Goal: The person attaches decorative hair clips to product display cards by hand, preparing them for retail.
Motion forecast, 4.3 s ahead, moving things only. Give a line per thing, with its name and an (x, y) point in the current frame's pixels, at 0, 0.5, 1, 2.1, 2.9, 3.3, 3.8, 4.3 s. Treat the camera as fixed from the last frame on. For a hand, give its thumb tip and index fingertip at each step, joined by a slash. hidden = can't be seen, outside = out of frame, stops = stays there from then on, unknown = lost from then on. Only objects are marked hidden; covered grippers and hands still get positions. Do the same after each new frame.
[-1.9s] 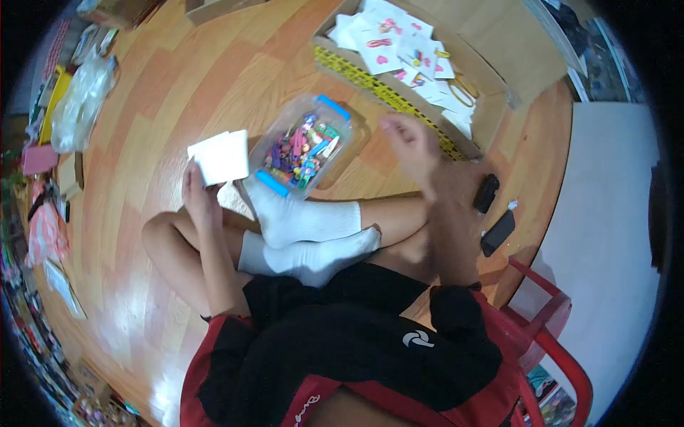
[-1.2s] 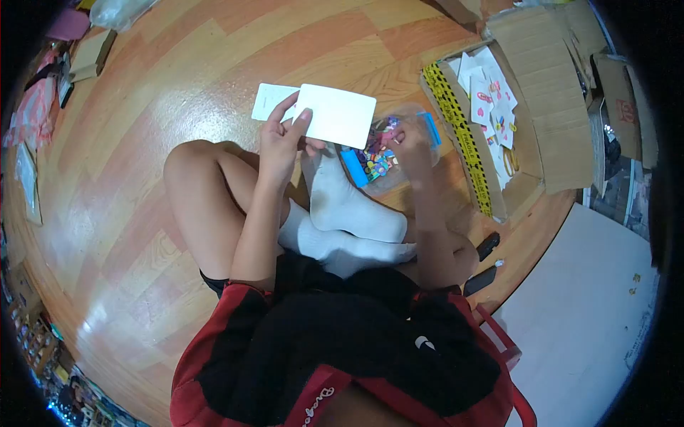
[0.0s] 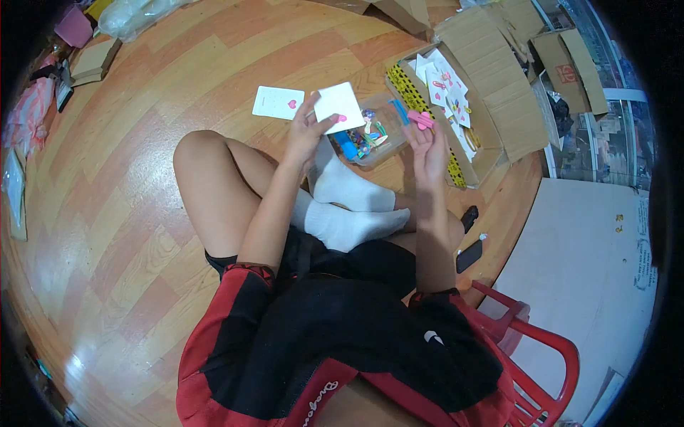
white display card with pink heart: (339, 108) (352, 128) (362, 155) (362, 142) (364, 138) (360, 137) (359, 134) (368, 145)
pink hair clip with yellow flower: (420, 120) (420, 132) (398, 140) (383, 147) (370, 147) (383, 153) (386, 153) (371, 160)
left hand: (337, 118)/(318, 95) (347, 135)/(345, 110) (351, 149)/(348, 132) (354, 139)/(355, 144) (360, 140)/(361, 133) (357, 135)/(358, 131) (353, 130)/(359, 131) (360, 144)/(363, 146)
right hand: (435, 125)/(429, 116) (439, 135)/(425, 122) (394, 129)/(390, 124) (392, 147)/(386, 132) (382, 150)/(379, 151) (395, 161)/(391, 167) (399, 159)/(395, 162) (387, 163)/(386, 165)

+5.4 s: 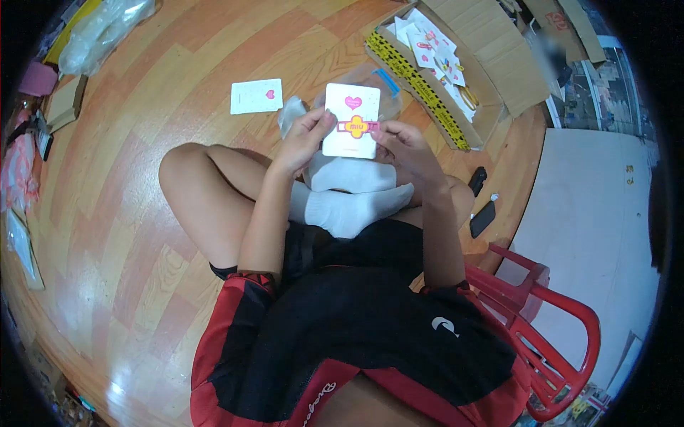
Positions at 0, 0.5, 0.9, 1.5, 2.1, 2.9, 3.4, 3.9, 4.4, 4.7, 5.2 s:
white display card with pink heart: (352, 121) (430, 52) (430, 52) (430, 52) (430, 52) (430, 52) (430, 52) (430, 52) (430, 52) (430, 52) hidden
pink hair clip with yellow flower: (357, 127) (429, 45) (429, 45) (429, 45) (429, 45) hidden hidden hidden hidden hidden hidden
white card with brown character clip: hidden hidden hidden (467, 101) (487, 106) (426, 37) stops
white display card with pink heart: hidden hidden hidden hidden hidden hidden hidden hidden (485, 82) (313, 84) (255, 90)
left hand: (330, 112)/(343, 113) (309, 97)/(327, 100) (306, 100)/(312, 101) (300, 98)/(308, 101) (297, 101)/(305, 103) (292, 100)/(301, 101) (300, 97)/(308, 100) (300, 96)/(306, 99) (296, 97)/(304, 97) (311, 98)/(314, 87) (243, 91)/(242, 82)
right hand: (377, 134)/(372, 143) (424, 59)/(414, 64) (464, 99)/(466, 93) (461, 111)/(459, 99) (501, 101)/(497, 95) (458, 77)/(461, 74) (460, 103)/(473, 116) (470, 108)/(480, 117) (498, 95)/(498, 94) (345, 104)/(347, 94) (298, 84)/(302, 70)

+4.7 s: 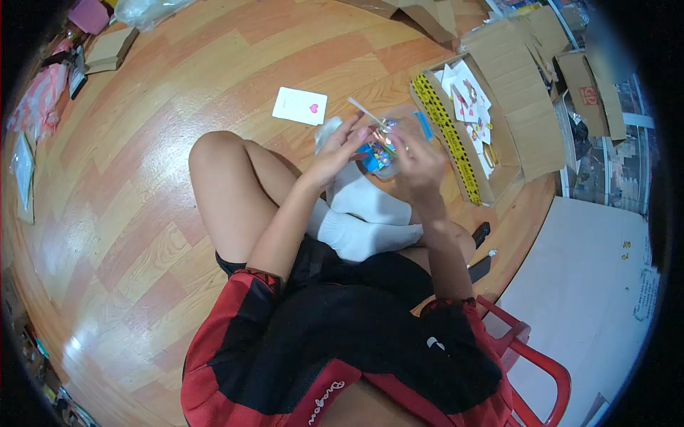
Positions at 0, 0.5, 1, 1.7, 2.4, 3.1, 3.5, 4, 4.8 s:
white display card with pink heart: (369, 114) (313, 103) (355, 65) (312, 113) (275, 67) (306, 74) (319, 80) (348, 91) (386, 115)
white display card with pink heart: hidden (280, 94) (261, 96) (290, 143) stops
teal green snap hair clip: hidden hidden hidden hidden hidden (399, 129) (416, 125) (414, 134) (410, 131)
left hand: (362, 126)/(364, 115) (302, 100)/(302, 91) (257, 95)/(229, 96) (280, 97)/(279, 97) (277, 90)/(261, 86) (306, 97)/(291, 86) (318, 103)/(305, 90) (339, 117)/(330, 92) (362, 145)/(369, 115)
right hand: (392, 140)/(396, 132) (355, 110)/(362, 98) (377, 78)/(375, 82) (332, 88)/(329, 92) (413, 133)/(412, 131) (397, 129)/(402, 122) (418, 122)/(418, 118) (424, 125)/(424, 121) (416, 131)/(425, 131)

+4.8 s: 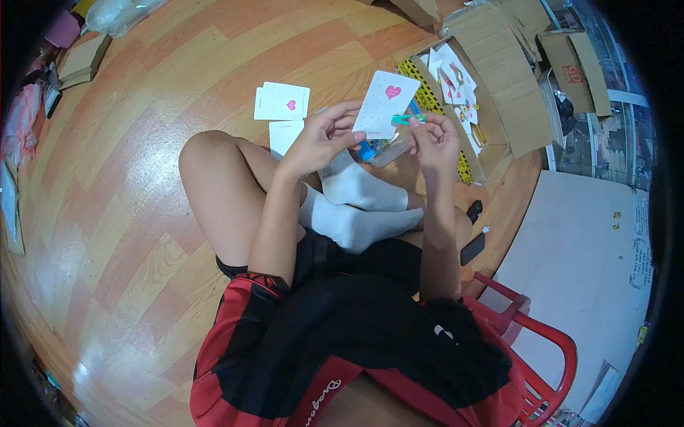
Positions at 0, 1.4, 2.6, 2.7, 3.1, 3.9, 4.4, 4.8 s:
white display card with pink heart: (385, 105) (389, 106) (367, 119) (367, 120) (368, 122) (367, 122) (376, 124) (373, 128)
teal green snap hair clip: (407, 120) (396, 113) (376, 125) (376, 126) (377, 128) (376, 129) (385, 130) (386, 132)
left hand: (363, 136)/(367, 105) (367, 135)/(372, 108) (365, 125)/(367, 126) (368, 126)/(367, 126) (366, 125)/(368, 126) (366, 127)/(367, 127) (368, 122)/(372, 129) (359, 118)/(361, 124)
right hand: (415, 119)/(422, 118) (407, 119)/(414, 111) (389, 129)/(377, 126) (391, 128)/(379, 124) (393, 133)/(380, 127) (394, 133)/(385, 126) (403, 138)/(396, 135) (402, 139)/(396, 136)

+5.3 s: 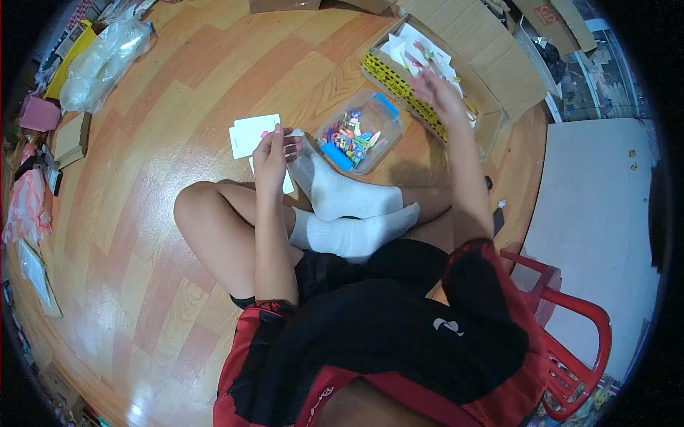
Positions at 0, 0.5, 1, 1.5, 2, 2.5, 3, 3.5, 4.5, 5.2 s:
white display card with pink heart: (280, 176) (280, 176) (280, 176) (274, 172) (268, 151) (319, 121) (378, 150) (380, 179) (361, 183) (360, 184)
light green hair clip with pink ball: hidden hidden hidden hidden (364, 122) (363, 151) (412, 180) (441, 176) (396, 208) (393, 203)
left hand: (278, 127)/(293, 133) (258, 141)/(247, 137) (270, 161)/(243, 153) (262, 153)/(255, 154) (239, 134)/(235, 138) (284, 128)/(287, 132) (362, 179)/(338, 164) (378, 192)/(372, 183) (353, 197)/(355, 192) (352, 196)/(357, 189)
right hand: (426, 71)/(418, 74) (405, 140)/(400, 140) (363, 132)/(360, 126) (360, 141)/(361, 135) (367, 122)/(367, 118) (360, 155)/(356, 145) (408, 165)/(401, 167) (438, 177)/(424, 168) (395, 217)/(395, 206) (393, 211)/(394, 201)

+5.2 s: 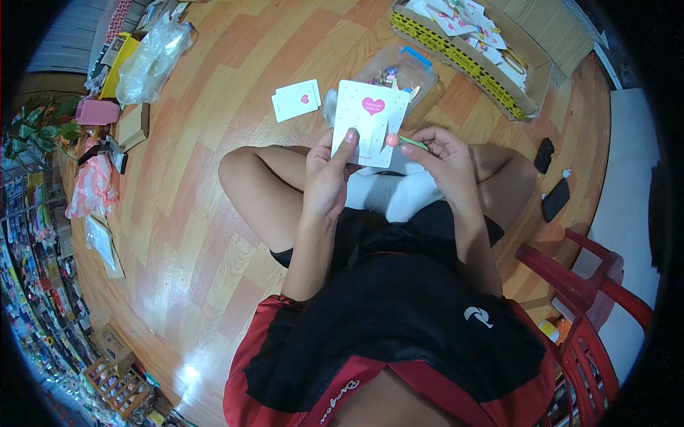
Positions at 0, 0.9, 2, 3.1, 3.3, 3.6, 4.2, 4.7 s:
white display card with pink heart: (369, 123) (372, 121) (388, 147) (379, 139) (370, 136) (350, 129) (375, 137) (363, 141)
light green hair clip with pink ball: (407, 142) (411, 136) (424, 156) (427, 144) (421, 134) (407, 140) (394, 151) (385, 163)
left hand: (350, 131)/(361, 126) (334, 128)/(366, 128) (352, 141)/(366, 152) (350, 143)/(371, 145) (347, 141)/(366, 143) (330, 136)/(347, 141) (373, 160)/(372, 144) (359, 171)/(359, 158)
right hand: (406, 150)/(410, 141) (408, 144)/(412, 140) (410, 154)/(401, 143) (405, 142)/(398, 143) (408, 139)/(399, 130) (411, 154)/(398, 131) (398, 158)/(393, 148) (400, 173)/(408, 153)

